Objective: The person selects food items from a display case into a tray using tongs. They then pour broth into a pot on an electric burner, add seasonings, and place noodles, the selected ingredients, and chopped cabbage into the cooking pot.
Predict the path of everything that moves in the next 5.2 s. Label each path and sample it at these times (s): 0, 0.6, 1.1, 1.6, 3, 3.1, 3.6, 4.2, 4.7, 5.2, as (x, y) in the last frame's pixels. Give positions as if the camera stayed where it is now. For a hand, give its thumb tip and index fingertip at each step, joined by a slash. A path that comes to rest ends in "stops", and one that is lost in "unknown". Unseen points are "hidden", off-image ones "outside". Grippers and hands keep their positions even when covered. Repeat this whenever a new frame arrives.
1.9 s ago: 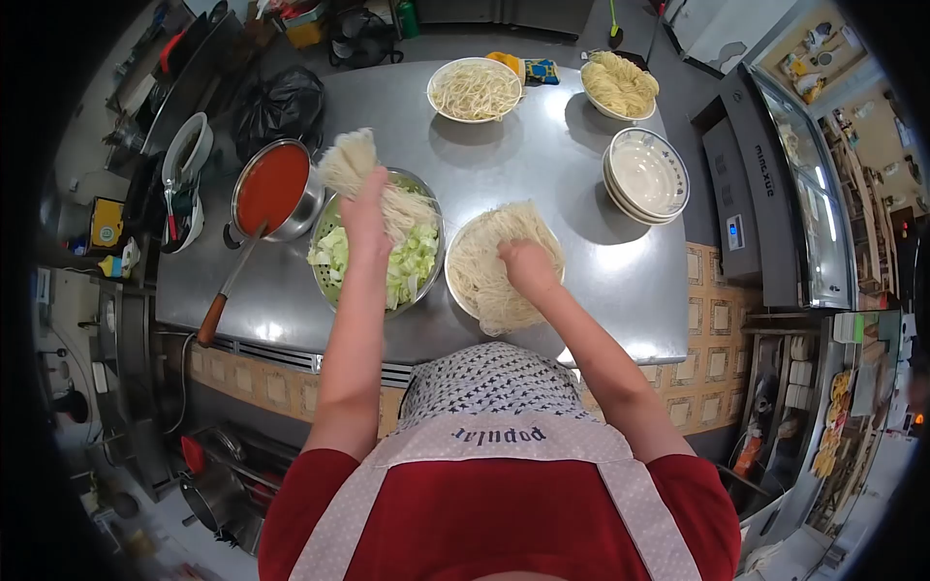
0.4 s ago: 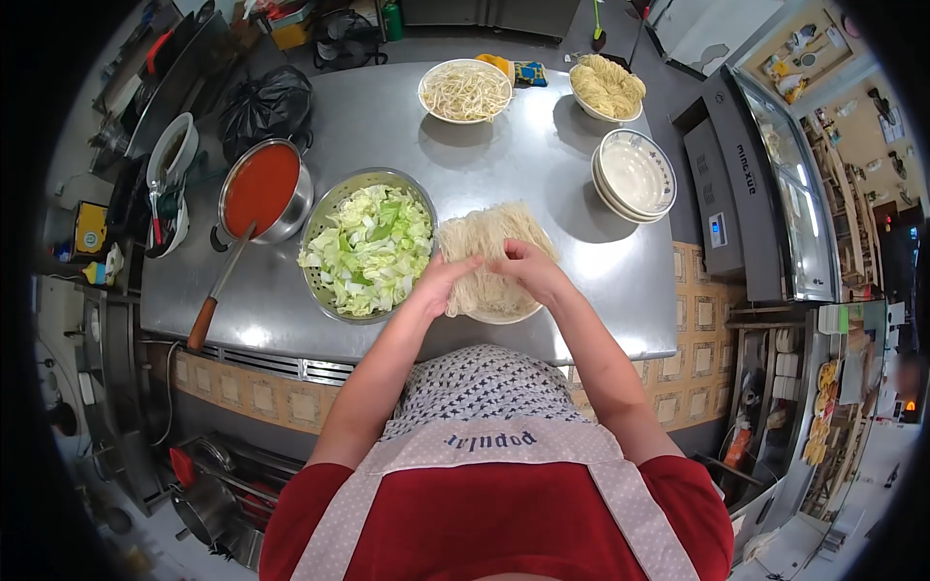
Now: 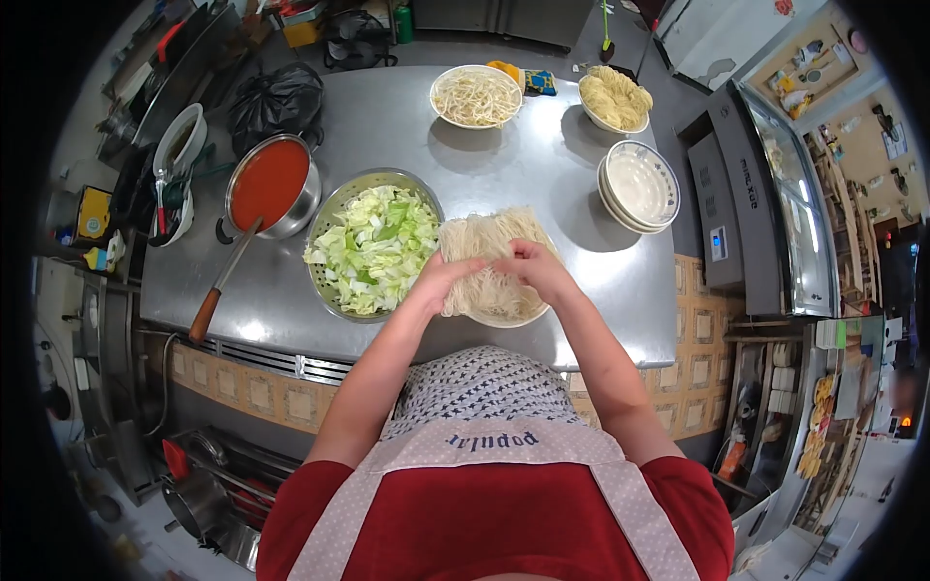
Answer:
bundle of white rice noodles: (469, 269) (481, 277) (451, 288) (308, 410) outside stops
white rectangular food tray: hidden hidden hidden hidden hidden hidden hidden (694, 571) (688, 571) outside
pale yellow food strips: hidden hidden hidden hidden hidden hidden hidden hidden (680, 574) outside
left hand: (483, 265)/(479, 243) (483, 249)/(491, 248) (458, 269)/(469, 273) (286, 404)/(291, 410) outside outside outside (698, 555)/(696, 553) (702, 555)/(701, 556) outside
right hand: (498, 266)/(499, 259) (496, 247)/(490, 245) (557, 190)/(552, 182) (481, 294)/(491, 252) (270, 540)/(275, 535) (288, 536)/(290, 533) outside/(401, 578) outside outside outside

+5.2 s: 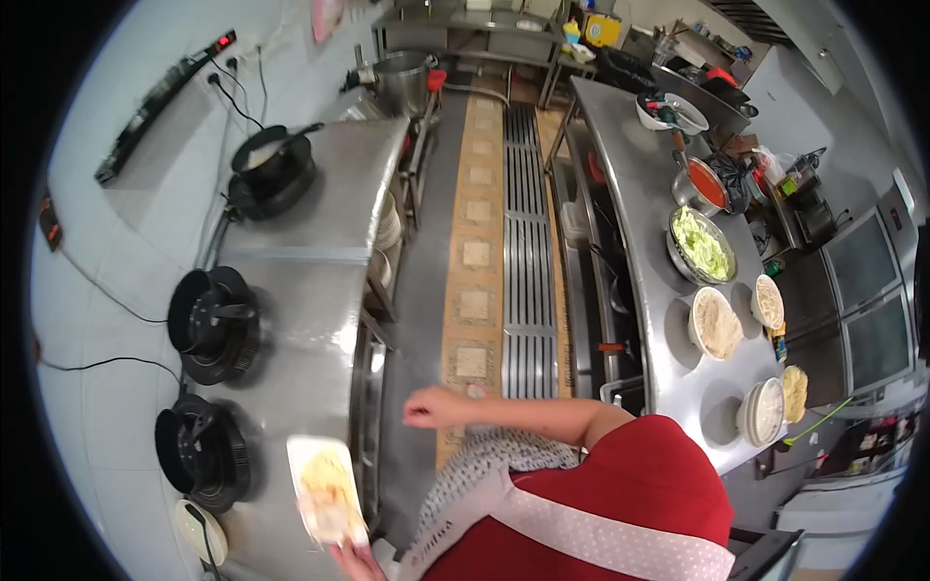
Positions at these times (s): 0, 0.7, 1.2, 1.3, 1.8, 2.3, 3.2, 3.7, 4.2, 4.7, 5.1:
white rectangular food tray: (327, 491) (281, 195) (250, 167) (251, 165) (252, 169) (250, 174) stops
pale yellow food strips: (325, 468) (280, 156) (253, 138) (253, 138) (262, 135) (259, 136) (259, 133) (256, 136) (270, 123) stops
left hand: (343, 537)/(329, 526) (274, 225)/(271, 224) (244, 184)/(241, 187) (246, 180)/(244, 183) (249, 183)/(247, 187) (248, 192)/(246, 195) stops
right hand: (407, 425)/(410, 419) (297, 171)/(290, 165) (262, 156)/(248, 159) (263, 151)/(249, 156) (270, 146)/(261, 149) (260, 144)/(256, 144) (264, 137)/(262, 138) (263, 150)/(256, 149) (257, 139)/(252, 138) (261, 132)/(261, 132) (266, 154)/(266, 156)

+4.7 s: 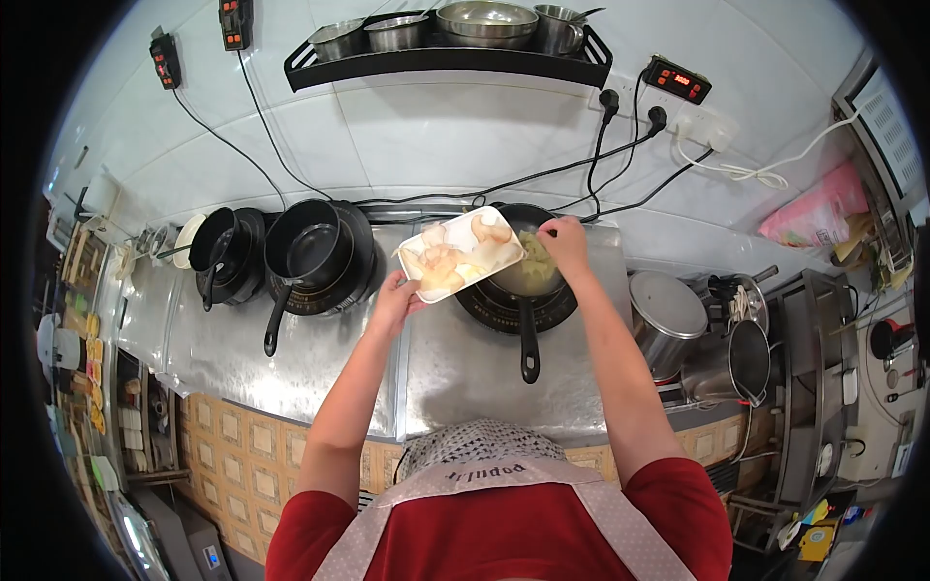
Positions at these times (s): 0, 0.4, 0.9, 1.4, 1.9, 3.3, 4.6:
white rectangular food tray: (459, 254) (458, 249) (453, 253) (438, 317) (444, 389) hidden hidden
left hand: (419, 282)/(418, 275) (422, 279)/(419, 271) (418, 290)/(415, 280) (404, 360)/(399, 348) (419, 426)/(413, 414) outside outside
right hand: (543, 234)/(545, 232) (488, 274)/(487, 274) (524, 261)/(523, 246) (466, 313)/(445, 302) (617, 331)/(611, 315) outside outside

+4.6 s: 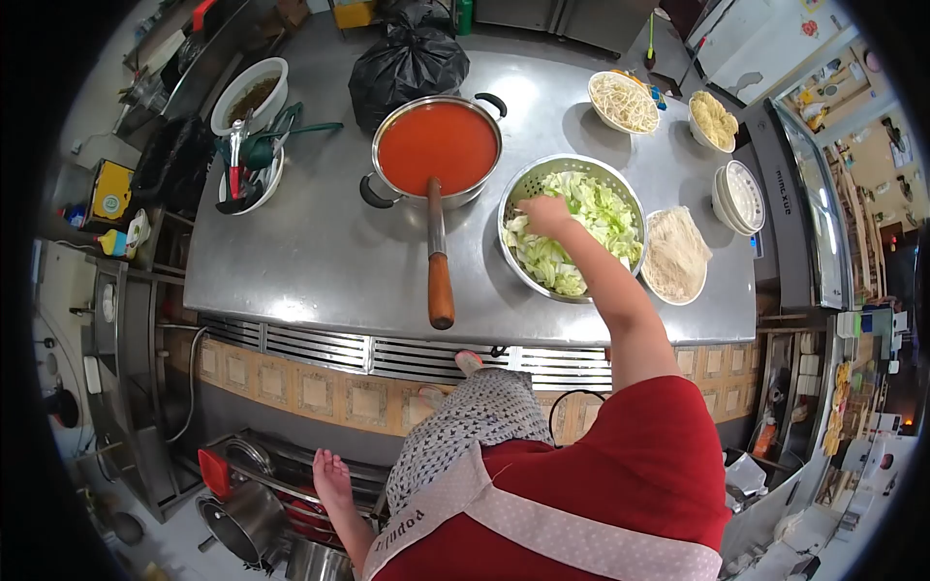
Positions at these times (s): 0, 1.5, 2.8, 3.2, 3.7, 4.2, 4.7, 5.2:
handful of chopped cabbage: (529, 225) (570, 224) outside outside stops
left hand: (317, 457)/(318, 449) (371, 501)/(369, 493) outside outside outside (492, 557)/(488, 551) (498, 518)/(491, 513) (503, 524)/(496, 519)
right hand: (529, 237)/(526, 210) (580, 227)/(580, 202) outside outside outside (550, 322)/(549, 310) (511, 219)/(509, 207) (532, 223)/(528, 209)

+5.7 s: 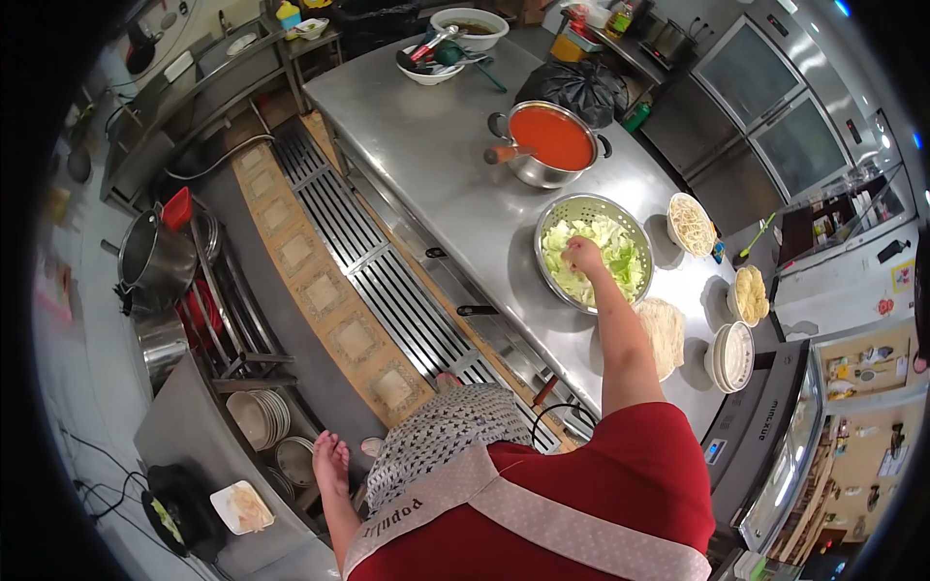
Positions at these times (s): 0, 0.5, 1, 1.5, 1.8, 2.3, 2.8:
small handful of chopped cabbage: (573, 259) (572, 263) (615, 264) (358, 295) (155, 480) (159, 519) (159, 519)
left hand: (326, 439)/(326, 433) (317, 452)/(319, 448) (328, 443)/(328, 437) (287, 493)/(287, 486) (269, 551)/(270, 544) outside outside
right hand: (567, 252)/(570, 244) (563, 261)/(567, 254) (612, 254)/(618, 251) (360, 306)/(357, 295) (150, 492)/(144, 482) (127, 533)/(128, 534) (134, 541)/(134, 540)

